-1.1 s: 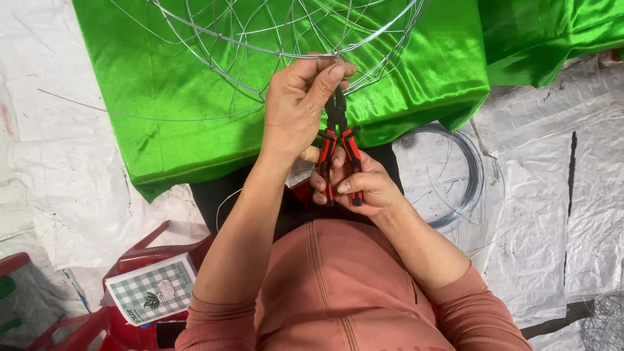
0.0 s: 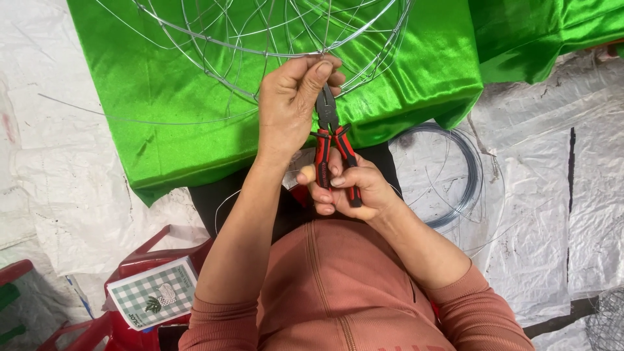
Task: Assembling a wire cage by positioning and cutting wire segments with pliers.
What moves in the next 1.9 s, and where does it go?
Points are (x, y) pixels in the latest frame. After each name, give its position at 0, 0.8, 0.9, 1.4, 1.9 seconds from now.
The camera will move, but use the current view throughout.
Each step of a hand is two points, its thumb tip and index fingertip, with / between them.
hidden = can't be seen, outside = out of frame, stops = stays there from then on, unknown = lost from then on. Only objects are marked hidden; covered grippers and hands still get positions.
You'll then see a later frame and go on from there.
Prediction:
red and black pliers: (331, 139) (349, 120) (350, 118) (360, 104) (371, 129)
left hand: (326, 67)/(337, 64) (322, 67)/(329, 55) (322, 68)/(330, 58) (324, 66)/(335, 65) (321, 66)/(332, 61)
right hand: (334, 186)/(338, 174) (362, 154)/(352, 124) (365, 148)/(354, 120) (374, 113)/(386, 114) (366, 166)/(357, 140)

